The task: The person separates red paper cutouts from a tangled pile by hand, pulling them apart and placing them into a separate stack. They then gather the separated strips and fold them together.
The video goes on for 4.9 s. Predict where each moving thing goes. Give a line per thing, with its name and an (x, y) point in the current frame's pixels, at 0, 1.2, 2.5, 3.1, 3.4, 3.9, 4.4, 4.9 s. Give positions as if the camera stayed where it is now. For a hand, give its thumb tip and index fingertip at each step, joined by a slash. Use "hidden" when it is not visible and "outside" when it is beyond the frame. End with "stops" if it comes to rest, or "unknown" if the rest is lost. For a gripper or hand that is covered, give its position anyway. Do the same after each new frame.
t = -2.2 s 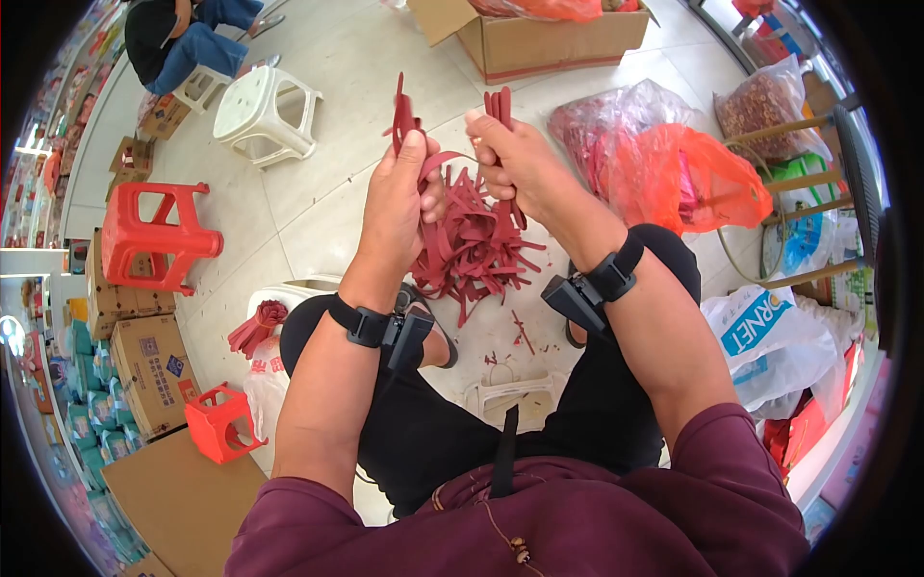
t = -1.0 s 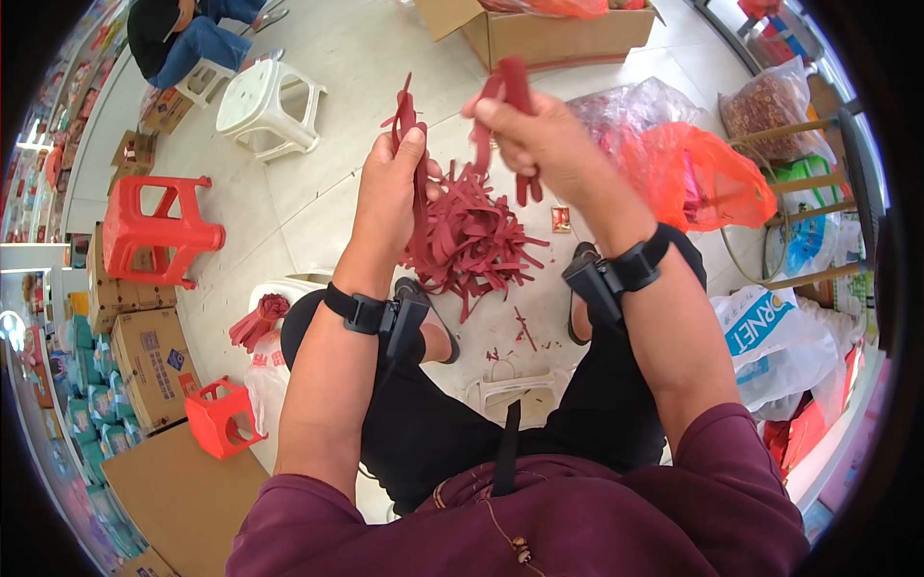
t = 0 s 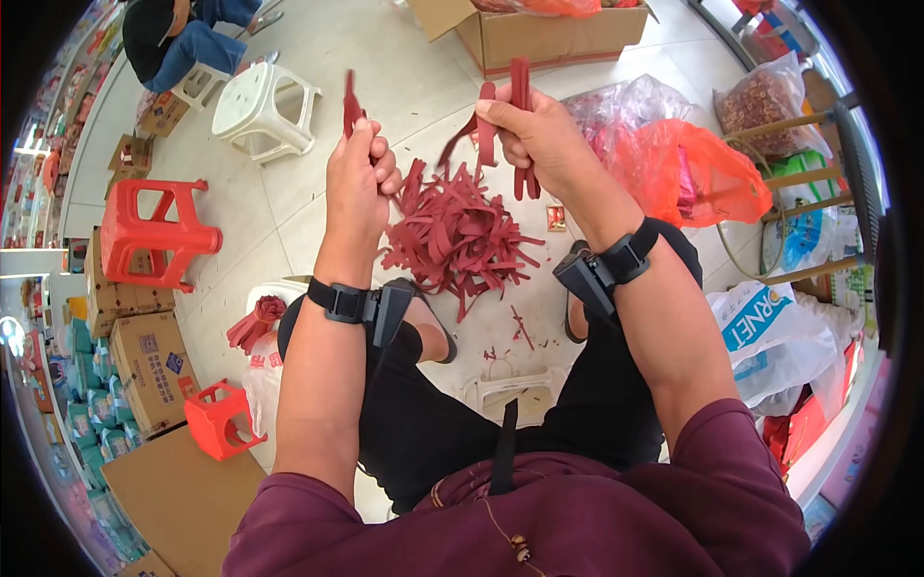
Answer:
aligned bundle of red paper strips: (523, 130) (477, 150) (506, 140) (508, 144) (510, 146) (514, 151) (506, 129) (489, 133)
loose bunch of red paper strips: (355, 127) (406, 138) (447, 157) (450, 151) (441, 147) (440, 151) (445, 149) (455, 149)
left hand: (365, 120)/(377, 128) (415, 120)/(429, 132) (473, 150)/(483, 151) (487, 141)/(492, 143) (474, 144)/(485, 151) (463, 141)/(487, 140) (472, 152)/(466, 174) (474, 158)/(472, 179)
right hand: (483, 106)/(485, 104) (448, 114)/(458, 154) (498, 92)/(475, 115) (494, 101)/(469, 129) (493, 98)/(472, 129) (495, 100)/(481, 136) (475, 106)/(485, 133) (463, 116)/(482, 124)

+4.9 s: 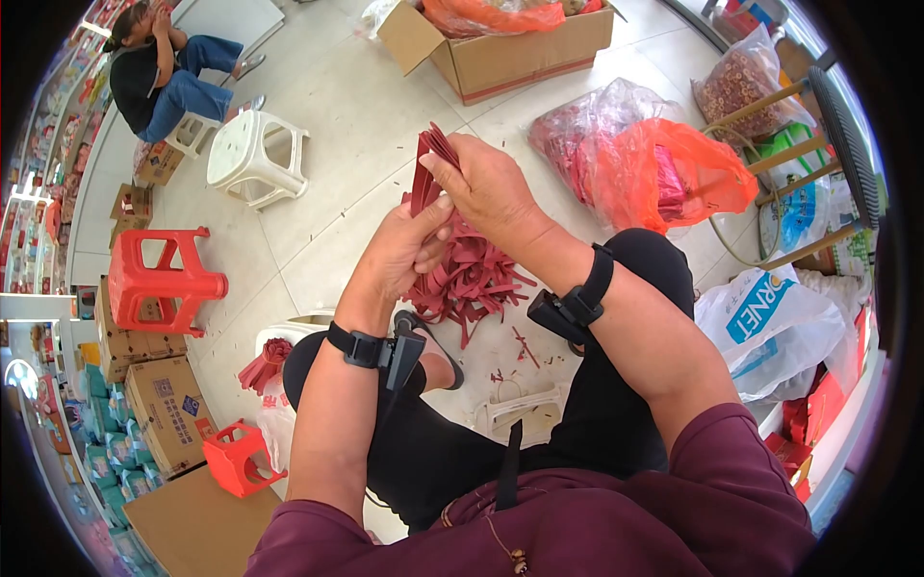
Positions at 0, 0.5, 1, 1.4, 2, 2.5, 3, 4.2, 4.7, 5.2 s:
aligned bundle of red paper strips: (455, 170) (484, 167) (467, 184) (471, 191) (470, 183) (480, 169) (503, 146) (460, 201) (450, 209) (468, 198)
loose bunch of red paper strips: (424, 190) (405, 187) (406, 194) (405, 187) (413, 183) (421, 187) (403, 214) (407, 195) (414, 203) (407, 186)
left hand: (444, 197)/(445, 216) (418, 178)/(440, 197) (391, 174)/(437, 208) (418, 187)/(438, 210) (423, 185)/(445, 196) (422, 191)/(441, 218) (409, 220)/(407, 244) (414, 180)/(440, 196) (425, 191)/(450, 223) (394, 179)/(429, 188)
right hand: (427, 159)/(448, 162) (452, 132)/(448, 152) (429, 159)/(444, 185) (430, 173)/(437, 189) (430, 170)/(427, 169) (439, 148)/(433, 149) (472, 112)/(470, 116) (432, 148)/(438, 192) (424, 171)/(430, 205) (436, 152)/(435, 183)

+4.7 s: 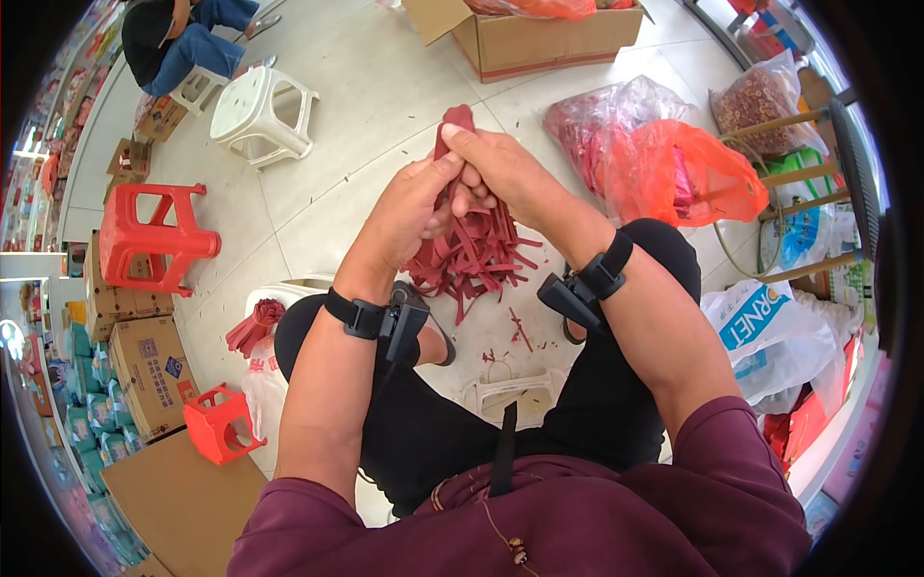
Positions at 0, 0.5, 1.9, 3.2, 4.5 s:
aligned bundle of red paper strips: (475, 173) (494, 164) (506, 159) (497, 167) (511, 163)
left hand: (454, 150)/(475, 187) (421, 135)/(454, 150) (500, 176)/(479, 161) (492, 176)/(503, 185) (527, 221)/(508, 243)
right hand: (454, 131)/(455, 166) (468, 114)/(462, 146) (484, 111)/(481, 127) (477, 106)/(470, 132) (487, 104)/(482, 124)

